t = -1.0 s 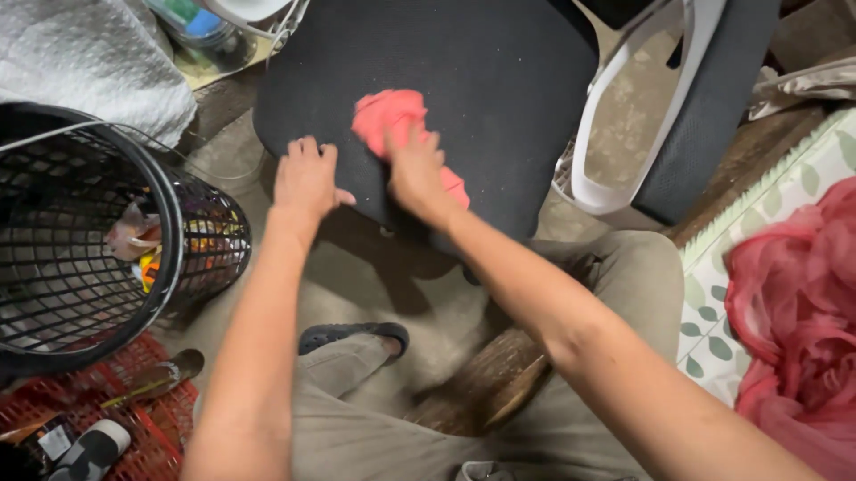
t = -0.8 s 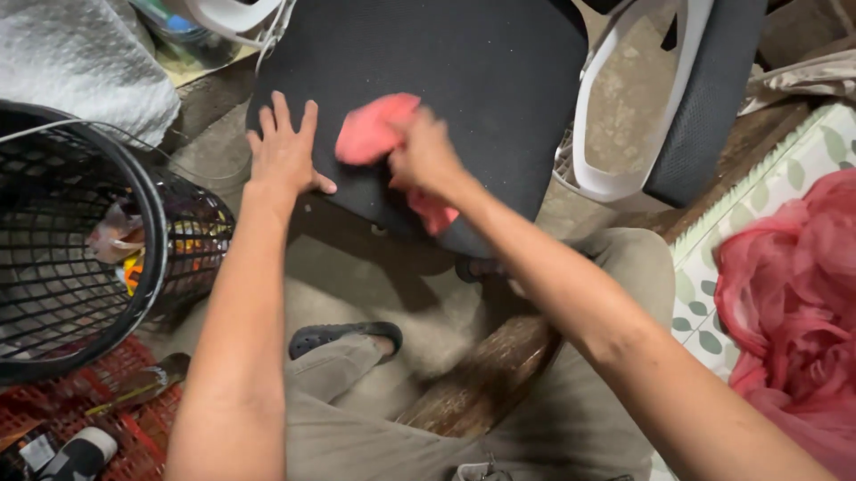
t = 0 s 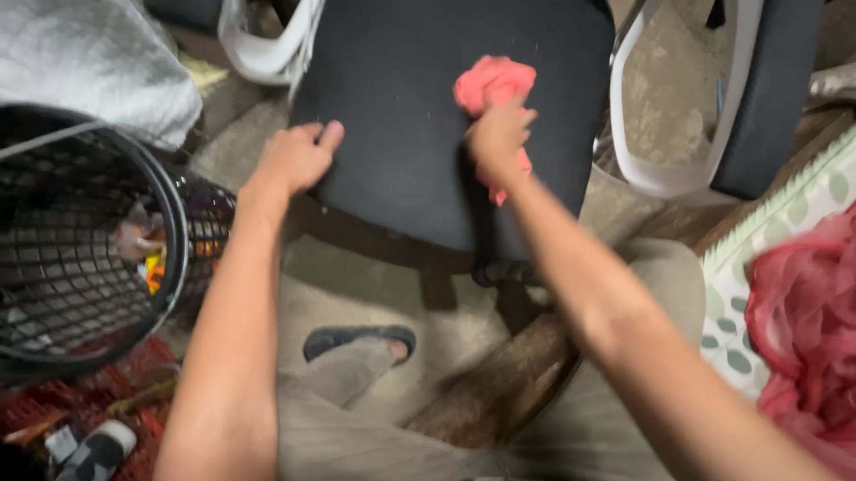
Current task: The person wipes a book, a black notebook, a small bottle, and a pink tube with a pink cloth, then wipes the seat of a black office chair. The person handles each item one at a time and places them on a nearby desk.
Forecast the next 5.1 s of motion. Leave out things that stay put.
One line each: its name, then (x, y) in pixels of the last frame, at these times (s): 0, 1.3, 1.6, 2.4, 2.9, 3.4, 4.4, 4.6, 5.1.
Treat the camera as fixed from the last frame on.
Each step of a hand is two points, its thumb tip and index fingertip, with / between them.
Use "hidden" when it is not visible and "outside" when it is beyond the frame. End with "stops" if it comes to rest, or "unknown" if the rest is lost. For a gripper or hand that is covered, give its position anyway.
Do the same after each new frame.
pink cloth: (496, 96) (435, 28) outside (522, 2) (467, 14) (465, 1) outside outside (450, 3)
black office chair with white frame: (448, 100) (456, 100) (452, 97) (459, 94) (459, 97) (462, 94) (469, 97) (472, 97) (480, 98)
left hand: (338, 122)/(323, 135) (406, 98)/(374, 3) (404, 99)/(371, 2) (408, 103)/(374, 9) (411, 100)/(370, 10) (411, 103)/(362, 33) (403, 114)/(359, 51) (408, 116)/(361, 53) (391, 121)/(357, 79)
right hand: (496, 119)/(524, 93) (445, 42)/(446, 10) (451, 24)/outside (516, 29)/(549, 10) (462, 49)/(482, 19) (459, 43)/(491, 3) (513, 19)/outside (435, 11)/outside (461, 12)/outside

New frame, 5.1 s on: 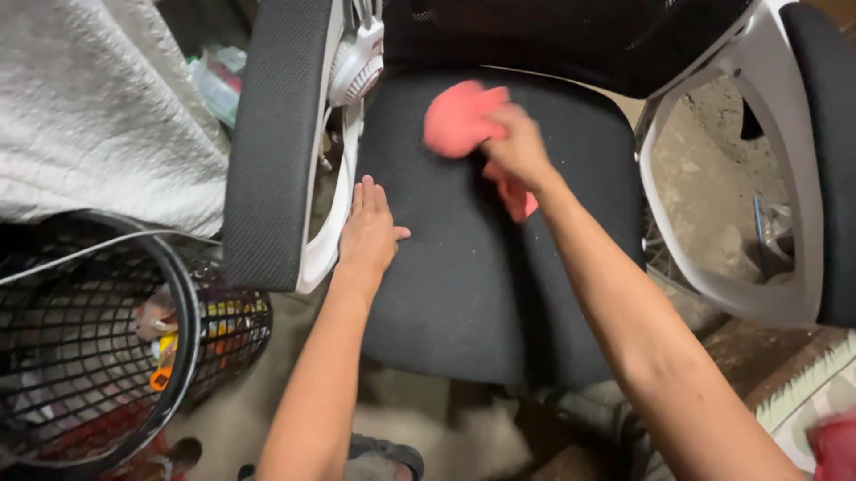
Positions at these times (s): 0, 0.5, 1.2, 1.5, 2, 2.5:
pink cloth: (473, 127) (418, 217) (412, 199) (403, 199) (405, 204) (390, 217)
black office chair with white frame: (498, 220) (507, 220) (507, 220) (506, 241) (490, 242) (475, 235)
left hand: (408, 231)/(378, 190) (387, 231)/(376, 207) (387, 243)/(385, 221) (337, 241)/(334, 203) (315, 209)/(289, 145) (276, 160)/(235, 98)
right hand: (483, 136)/(476, 116) (429, 255)/(403, 222) (410, 211)/(399, 177) (402, 212)/(391, 169) (408, 216)/(396, 182) (407, 255)/(378, 225)

